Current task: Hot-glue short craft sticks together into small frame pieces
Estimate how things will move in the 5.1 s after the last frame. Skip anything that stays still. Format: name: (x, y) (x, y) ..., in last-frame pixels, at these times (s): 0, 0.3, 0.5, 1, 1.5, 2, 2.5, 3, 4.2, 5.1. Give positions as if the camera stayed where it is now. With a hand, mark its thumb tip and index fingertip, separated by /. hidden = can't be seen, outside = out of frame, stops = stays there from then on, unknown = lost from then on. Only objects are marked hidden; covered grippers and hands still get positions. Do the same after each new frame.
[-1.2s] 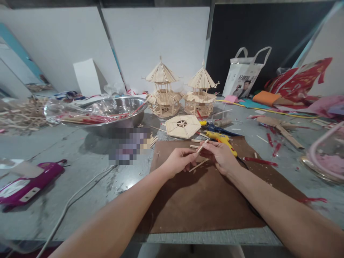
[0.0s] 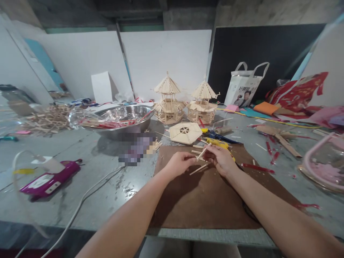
yellow hot glue gun: (220, 144) (220, 144) (220, 144) (219, 146) (221, 148) (220, 137) (216, 136) (216, 140) (211, 142) (213, 141)
glued craft stick piece: (203, 152) (201, 152) (200, 153) (190, 146) (188, 145) (187, 145) (187, 144) (192, 147) (187, 150) (196, 154)
left hand: (196, 160)/(198, 161) (197, 161)/(197, 166) (198, 161)/(198, 165) (190, 154)/(189, 155) (188, 154)/(187, 153) (187, 154)/(187, 152) (187, 154)/(187, 153) (190, 159)/(190, 158) (188, 151)/(188, 151) (195, 159)/(197, 159)
right hand: (206, 146)/(205, 147) (204, 147)/(204, 149) (203, 149)/(202, 149) (221, 143)/(222, 142) (222, 149)/(225, 153) (222, 140)/(223, 145) (214, 145)/(215, 144) (209, 149)/(208, 145) (205, 151)/(205, 149) (207, 150)/(206, 148)

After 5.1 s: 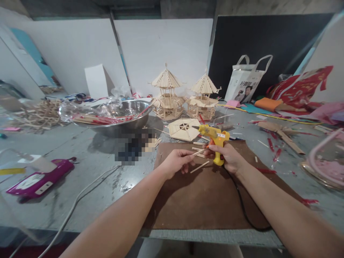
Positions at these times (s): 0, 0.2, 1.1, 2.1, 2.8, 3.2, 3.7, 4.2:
yellow hot glue gun: (216, 138) (218, 137) (207, 145) (208, 144) (213, 140) (216, 137) (231, 134) (226, 145)
glued craft stick piece: (197, 152) (199, 150) (184, 143) (184, 142) stops
left hand: (196, 157)/(198, 157) (194, 156)/(197, 155) (182, 147)/(184, 143) stops
right hand: (209, 147)/(208, 146) (211, 144)/(210, 144) (202, 152)/(203, 148) (203, 150)/(203, 145) (207, 145)/(210, 144) (211, 142)/(213, 145) (225, 134)/(226, 138) (223, 142)/(226, 147)

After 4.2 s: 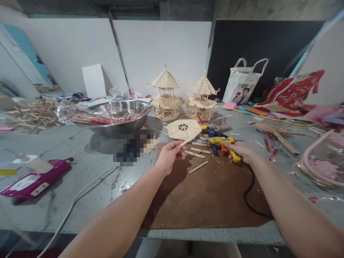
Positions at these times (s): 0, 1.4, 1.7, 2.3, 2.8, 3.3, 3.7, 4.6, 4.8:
glued craft stick piece: (186, 141) (195, 151) (195, 153) (195, 154) (197, 149) stops
single short craft stick: (198, 167) (199, 150) (199, 153) (198, 153) (199, 148) stops
left hand: (182, 147)/(183, 144) (188, 153)/(191, 150) (190, 154)/(193, 151) (190, 154)/(194, 152) (190, 151)/(192, 149) stops
right hand: (221, 143)/(224, 147) (208, 151)/(207, 153) (206, 153)/(205, 154) (206, 154)/(205, 157) (207, 147)/(204, 145) stops

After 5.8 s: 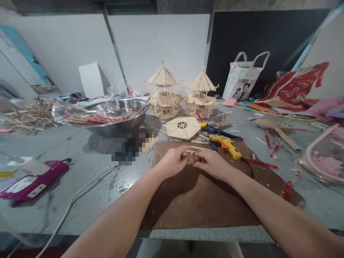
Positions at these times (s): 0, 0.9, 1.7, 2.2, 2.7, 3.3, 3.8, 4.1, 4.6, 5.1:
left hand: (188, 158)/(194, 150) (195, 160)/(195, 163) (198, 160)/(193, 163) (199, 160)/(192, 163) (196, 159)/(194, 164) (195, 159)/(195, 162) (196, 159)/(197, 161) (197, 159)/(198, 158) (198, 159)/(198, 159) (195, 157)/(198, 151)
right hand: (194, 165)/(192, 164) (193, 166)/(190, 167) (195, 168)/(195, 169) (196, 168)/(194, 169) (195, 168)/(191, 167) (193, 166)/(190, 165) (194, 166)/(190, 165) (194, 166)/(189, 168) (192, 167)/(188, 169) (194, 159)/(195, 161)

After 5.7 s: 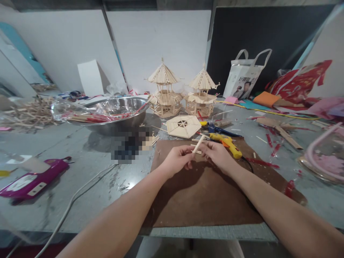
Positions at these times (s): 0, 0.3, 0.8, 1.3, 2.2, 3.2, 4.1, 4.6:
glued craft stick piece: (198, 145) (199, 148) (197, 145) hidden hidden (206, 137) (201, 142) (200, 141)
left hand: (197, 157)/(200, 149) (196, 157)/(200, 152) (183, 145)/(182, 140) (170, 140)/(171, 137) (152, 146)/(154, 143) (152, 146)/(153, 146) (153, 149)/(153, 146) (152, 148)/(152, 147)
right hand: (200, 146)/(201, 151) (205, 141)/(204, 142) (205, 145)/(206, 144) (201, 157)/(201, 157) (205, 154)/(202, 152) (217, 138)/(215, 138) (215, 141)/(211, 141) (215, 143)/(209, 143)

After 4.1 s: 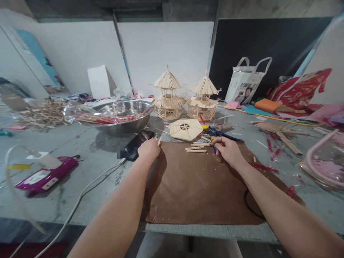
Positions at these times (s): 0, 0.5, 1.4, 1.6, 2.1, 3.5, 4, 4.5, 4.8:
small bunch of short craft sticks: (159, 141) (158, 142) (168, 144) (179, 149) (181, 147) (184, 152) (191, 154) (196, 153) (196, 154)
left hand: (157, 150)/(156, 147) (155, 149)/(155, 148) (171, 144)/(171, 143) (180, 151)/(183, 148) (178, 150)/(181, 148) (181, 156)/(177, 158) (190, 161)/(187, 163) (198, 160)/(196, 162) (200, 161)/(200, 165)
right hand: (216, 144)/(212, 144) (216, 146)/(211, 146) (210, 149)/(206, 149) (204, 154)/(201, 155) (195, 163)/(189, 155) (195, 168)/(190, 162) (199, 155)/(195, 150) (199, 156)/(195, 152) (199, 156)/(196, 155)

